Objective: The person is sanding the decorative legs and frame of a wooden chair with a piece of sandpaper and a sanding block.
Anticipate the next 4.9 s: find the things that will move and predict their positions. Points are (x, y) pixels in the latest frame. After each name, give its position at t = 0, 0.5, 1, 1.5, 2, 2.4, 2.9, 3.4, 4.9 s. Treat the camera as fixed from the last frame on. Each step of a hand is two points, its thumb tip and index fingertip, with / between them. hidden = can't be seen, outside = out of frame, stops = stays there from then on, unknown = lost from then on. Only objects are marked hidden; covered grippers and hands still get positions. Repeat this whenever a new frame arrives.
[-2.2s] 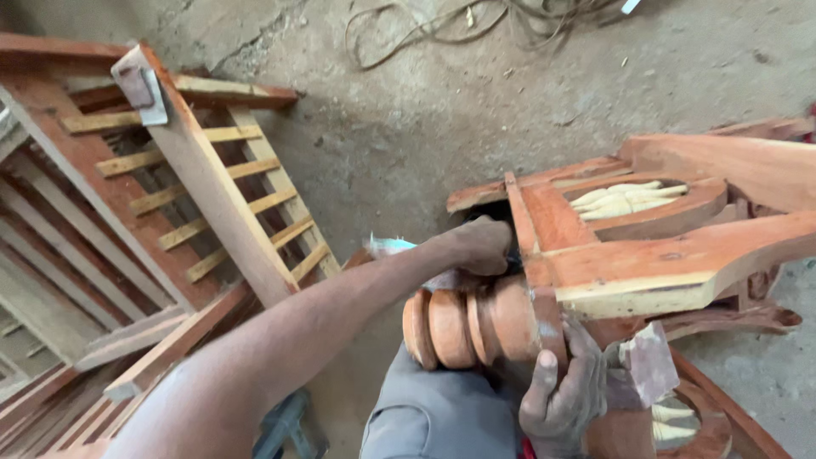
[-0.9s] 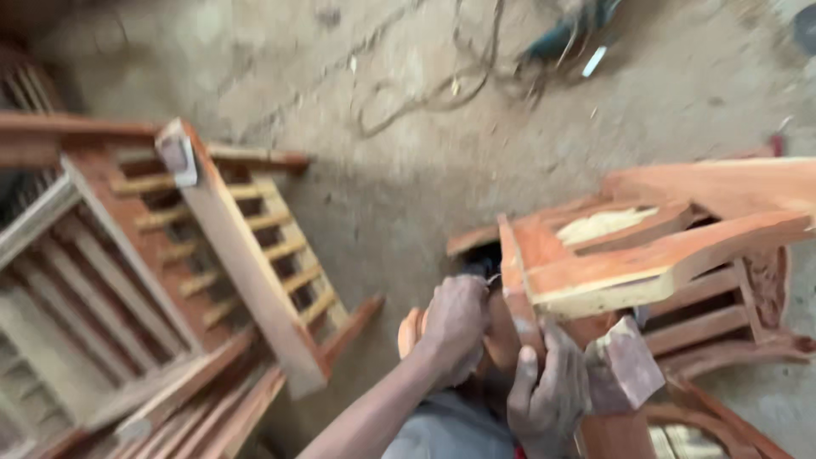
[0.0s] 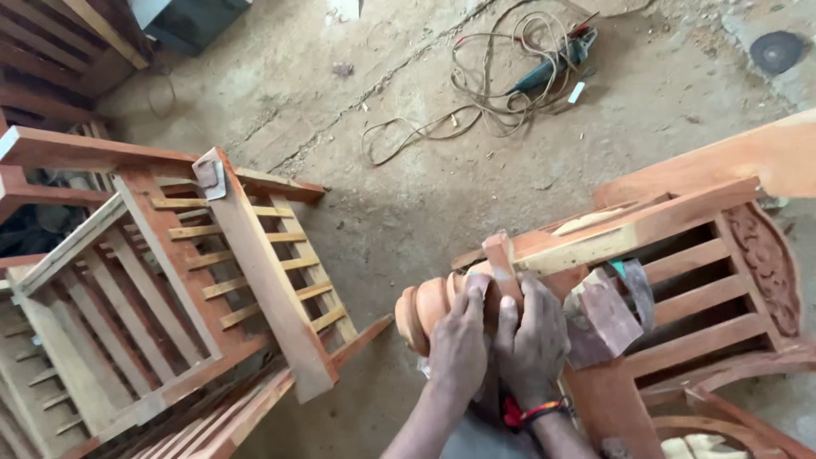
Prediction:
maroon sandpaper strip with green backing: (431, 366) (428, 366) (425, 366) (427, 364) (429, 363) (419, 366) (470, 338) (493, 315) (498, 327)
left hand: (477, 316)/(481, 282) (490, 267)/(489, 260) (482, 312)/(485, 288) (484, 266)/(486, 260) (486, 279)/(484, 267) (485, 297)/(486, 279) (458, 270)/(455, 244) (478, 249)/(482, 249) (491, 268)/(483, 264)
right hand: (507, 295)/(524, 273) (509, 299)/(522, 282) (504, 297)/(520, 275) (507, 297)/(522, 275) (504, 297)/(516, 275) (503, 295)/(516, 272) (499, 295)/(512, 273) (507, 295)/(518, 275) (503, 299)/(507, 275)

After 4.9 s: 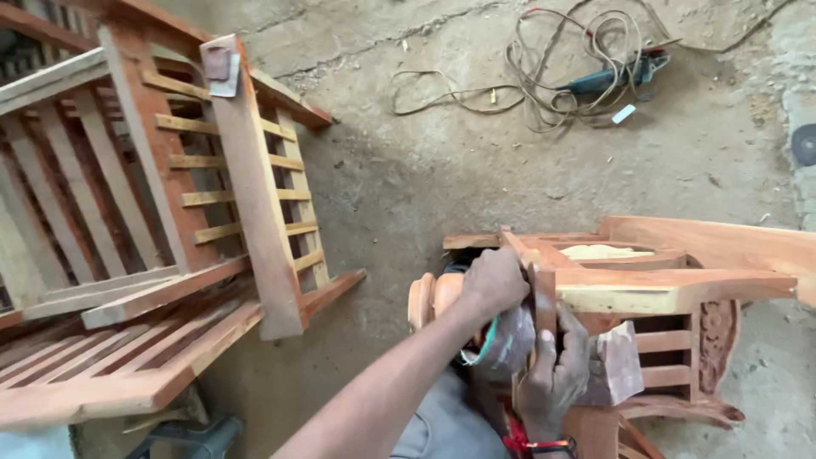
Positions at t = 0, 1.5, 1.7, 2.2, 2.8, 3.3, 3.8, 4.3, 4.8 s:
maroon sandpaper strip with green backing: (506, 339) (508, 313) (504, 328) (503, 344) (506, 353) (505, 339) (505, 353) (508, 321) (501, 346)
left hand: (519, 282)/(509, 272) (523, 254)/(514, 256) (521, 269)/(515, 264) (514, 267)/(513, 269) (520, 290)/(517, 290) (514, 281)/(511, 282) (514, 280)/(513, 276) (517, 258)/(513, 257) (514, 293)/(508, 285)
right hand: (548, 334)/(556, 308) (548, 314)/(561, 292) (544, 314)/(557, 291) (548, 330)/(561, 308) (546, 339)/(555, 314) (548, 333)/(559, 309) (547, 325)/(557, 304) (551, 322)/(562, 300) (545, 314)/(555, 294)

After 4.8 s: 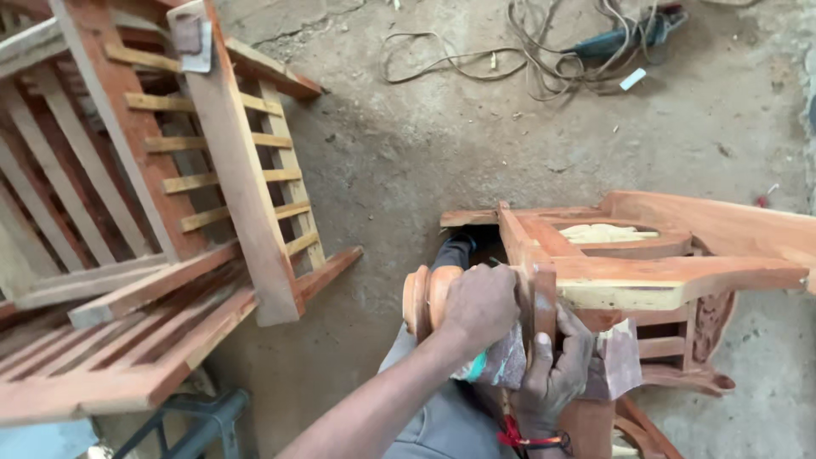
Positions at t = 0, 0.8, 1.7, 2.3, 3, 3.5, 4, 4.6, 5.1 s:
maroon sandpaper strip with green backing: (498, 360) (507, 336) (469, 420) (446, 361) (474, 368) (484, 344) (491, 345) (457, 370) (463, 371)
left hand: (513, 305)/(507, 295) (511, 282)/(509, 277) (464, 384)/(454, 356) (408, 274)/(419, 267) (408, 279)/(410, 266) (385, 271)/(405, 258) (387, 275)/(402, 262) (389, 281)/(405, 270) (383, 275)/(401, 264)
right hand: (545, 336)/(557, 312) (546, 339)/(559, 314) outside/(474, 396) (436, 375)/(441, 334) (444, 267)/(447, 275) (483, 287)/(480, 251) (459, 279)/(469, 251) (426, 273)/(441, 267) (420, 260)/(441, 258)

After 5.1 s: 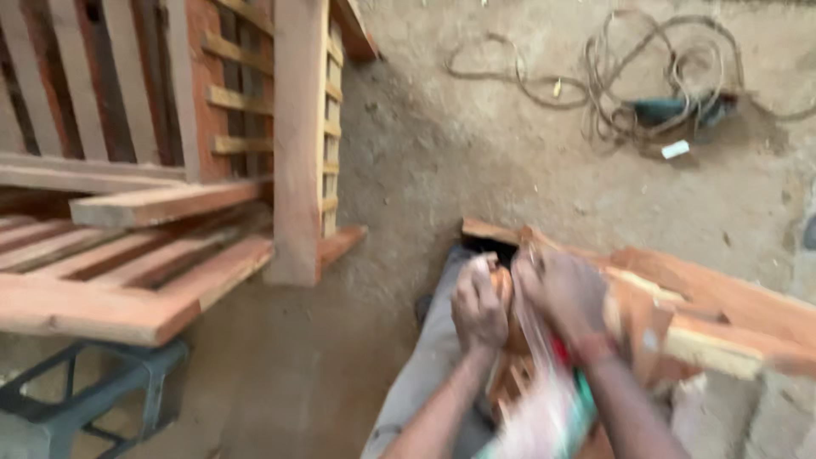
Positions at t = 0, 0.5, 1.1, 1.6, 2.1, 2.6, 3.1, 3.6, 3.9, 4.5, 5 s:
maroon sandpaper strip with green backing: (543, 389) (559, 406) (544, 376) (545, 400) (531, 360) (533, 314) (612, 274) (382, 323) (387, 309) (424, 279) (452, 310)
left hand: (485, 266)/(496, 259) (485, 264)/(495, 256) (492, 266)/(492, 258) (499, 263)/(496, 251) (502, 265)/(493, 251) (500, 261)/(496, 249) (594, 314)/(593, 270) (506, 318)/(528, 284) (530, 322)/(566, 290) (531, 328)/(568, 321) (542, 274)/(551, 273)
right hand: (518, 261)/(535, 264) (525, 263)/(532, 261) (520, 275)/(530, 268) (526, 273)/(531, 269) (528, 250)/(529, 251) (529, 201)/(538, 220) (644, 249)/(636, 222) (685, 369)/(697, 353) (650, 356)/(664, 340) (649, 349)/(660, 337) (663, 342)/(664, 331)

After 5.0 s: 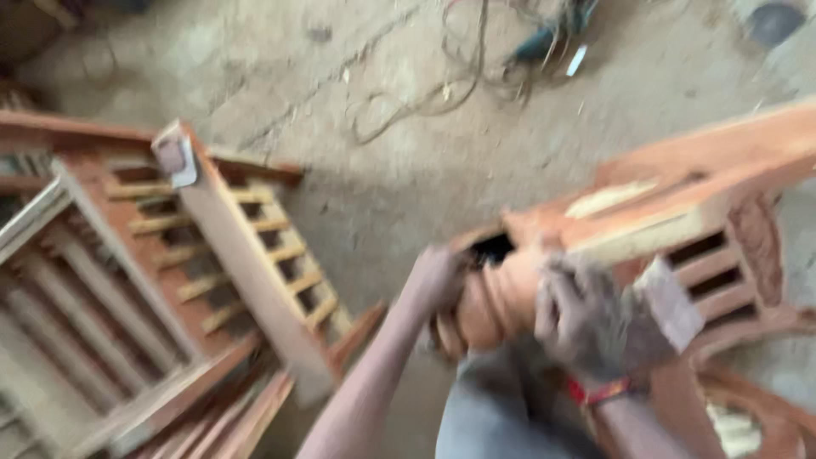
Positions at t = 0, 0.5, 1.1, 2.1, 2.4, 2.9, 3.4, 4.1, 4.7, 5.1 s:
maroon sandpaper strip with green backing: (376, 357) (421, 363) (402, 349) (415, 365) (432, 361) (447, 360) (458, 370) (460, 360) (468, 350) (475, 342)
left hand: (462, 269)/(472, 262) (449, 291)/(459, 285) (471, 273)/(487, 259) (431, 287)/(440, 273) (463, 253)/(456, 245) (462, 260)/(444, 268) (479, 268)/(471, 276) (475, 273)/(464, 283) (461, 281)/(451, 283) (461, 269)/(451, 278)
right hand: (543, 272)/(539, 262) (554, 296)/(543, 279) (549, 263)/(551, 245) (551, 273)/(548, 247) (551, 274)/(552, 247) (549, 273)/(550, 248) (551, 272)/(554, 251) (554, 265)/(557, 238) (556, 266)/(557, 239) (552, 266)/(555, 245)

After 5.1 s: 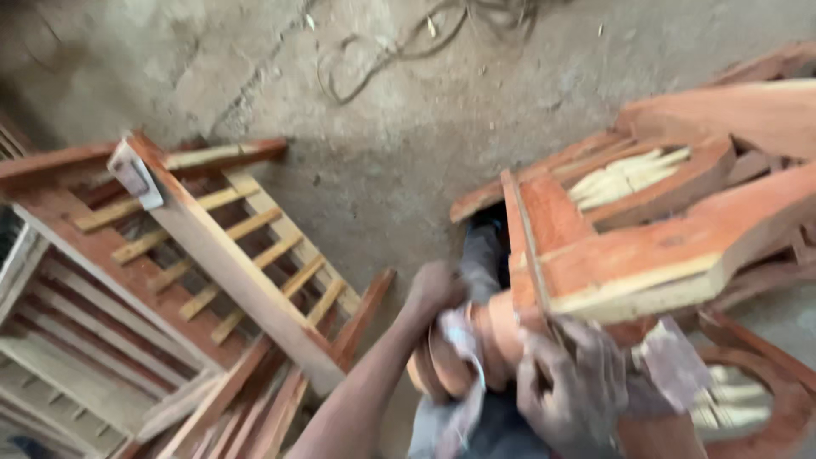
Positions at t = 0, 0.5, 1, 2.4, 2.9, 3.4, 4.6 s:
maroon sandpaper strip with green backing: (464, 363) (472, 386) (467, 393) (476, 388) (442, 455) outside (494, 347)
left hand: (448, 284)/(439, 293) (451, 286)/(443, 297) (449, 297)/(443, 302) (451, 289)/(441, 303) (412, 403)/(402, 409) (443, 406)/(462, 412) (378, 350)/(381, 334)
right hand: (527, 351)/(529, 335) (527, 362)/(533, 342) (527, 360)/(531, 336) (524, 357)/(523, 334) (519, 377)/(523, 348) outside/(427, 456) (462, 306)/(479, 297)

